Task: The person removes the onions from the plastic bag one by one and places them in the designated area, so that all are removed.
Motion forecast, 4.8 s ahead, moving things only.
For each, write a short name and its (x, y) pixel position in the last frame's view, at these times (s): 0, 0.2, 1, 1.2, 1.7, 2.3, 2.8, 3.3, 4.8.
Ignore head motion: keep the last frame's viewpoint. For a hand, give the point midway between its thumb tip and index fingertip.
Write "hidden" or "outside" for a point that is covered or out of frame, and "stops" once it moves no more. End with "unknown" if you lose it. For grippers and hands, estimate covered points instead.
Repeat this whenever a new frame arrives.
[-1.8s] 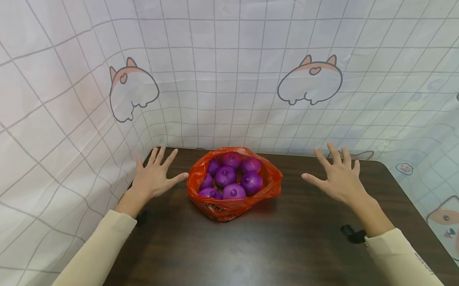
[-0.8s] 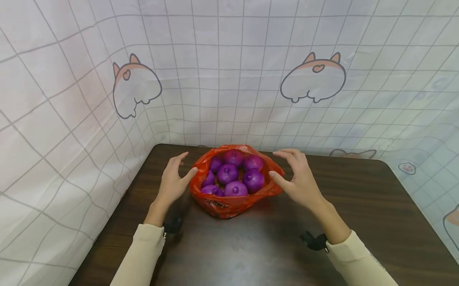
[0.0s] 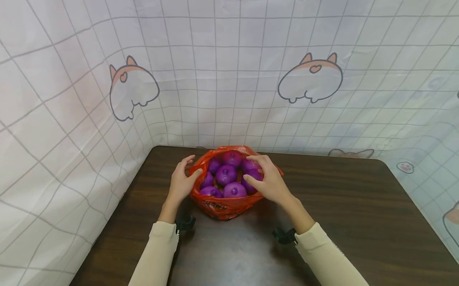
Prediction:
purple onion: (252, 180) (252, 180) (252, 180) (250, 180) (249, 181) (250, 179) (253, 170) (263, 163) (292, 162)
right hand: (244, 167) (244, 168) (244, 173) (245, 174) (244, 178) (245, 176) (249, 170) (260, 162) (287, 159)

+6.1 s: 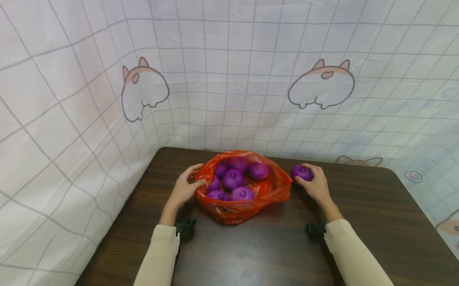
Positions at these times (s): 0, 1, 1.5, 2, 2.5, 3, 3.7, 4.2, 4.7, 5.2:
right hand: (296, 170) (297, 167) (298, 166) (298, 166) (299, 167) (306, 158) (281, 155) (252, 169) (242, 179) (240, 185)

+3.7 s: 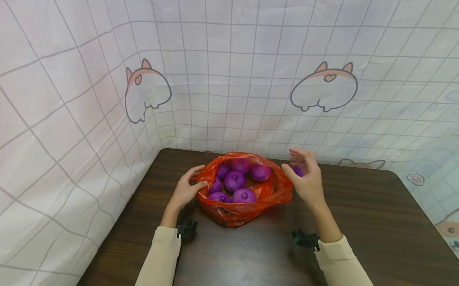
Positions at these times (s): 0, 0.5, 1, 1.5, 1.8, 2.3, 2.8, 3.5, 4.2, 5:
light purple onion: (244, 196) (244, 196) (244, 196) (244, 196) (244, 196) (243, 198) (243, 198) (249, 189) (263, 176) (284, 169)
right hand: (283, 157) (254, 171) (243, 181) (242, 187) (241, 190) (240, 193) (239, 194) (246, 182) (260, 171) (282, 164)

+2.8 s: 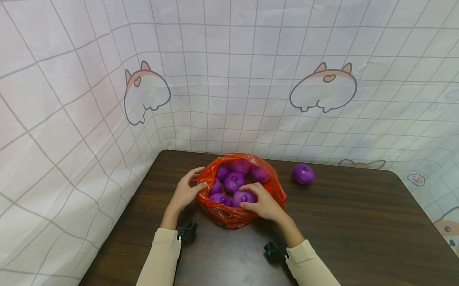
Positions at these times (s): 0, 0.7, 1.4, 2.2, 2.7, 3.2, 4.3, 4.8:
light purple onion: (243, 199) (249, 190) (263, 177) (284, 170) (292, 169) (306, 168) (329, 173) (331, 177)
right hand: (239, 195) (245, 184) (260, 172) (281, 165) (289, 163) (304, 162) (327, 165) (328, 170)

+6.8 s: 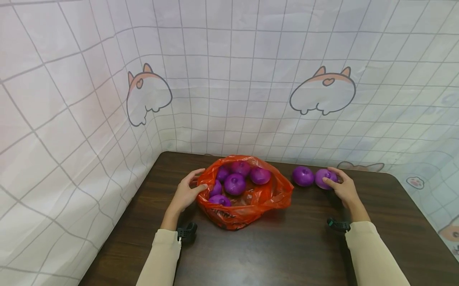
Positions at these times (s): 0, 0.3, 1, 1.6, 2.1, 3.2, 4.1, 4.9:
purple onion: (220, 201) (220, 201) (220, 201) (220, 201) (220, 201) (220, 201) (229, 195) (242, 183)
right hand: (321, 171) (324, 167) (288, 159) (237, 182) (223, 193) (220, 196) (229, 187) (244, 174)

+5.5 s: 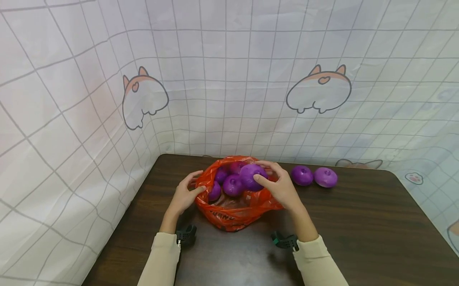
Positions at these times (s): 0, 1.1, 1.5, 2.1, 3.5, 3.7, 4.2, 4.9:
purple onion: (253, 177) (291, 170) (305, 169) (307, 177) (305, 191) stops
right hand: (254, 169) (293, 162) (306, 162) (307, 170) (304, 182) stops

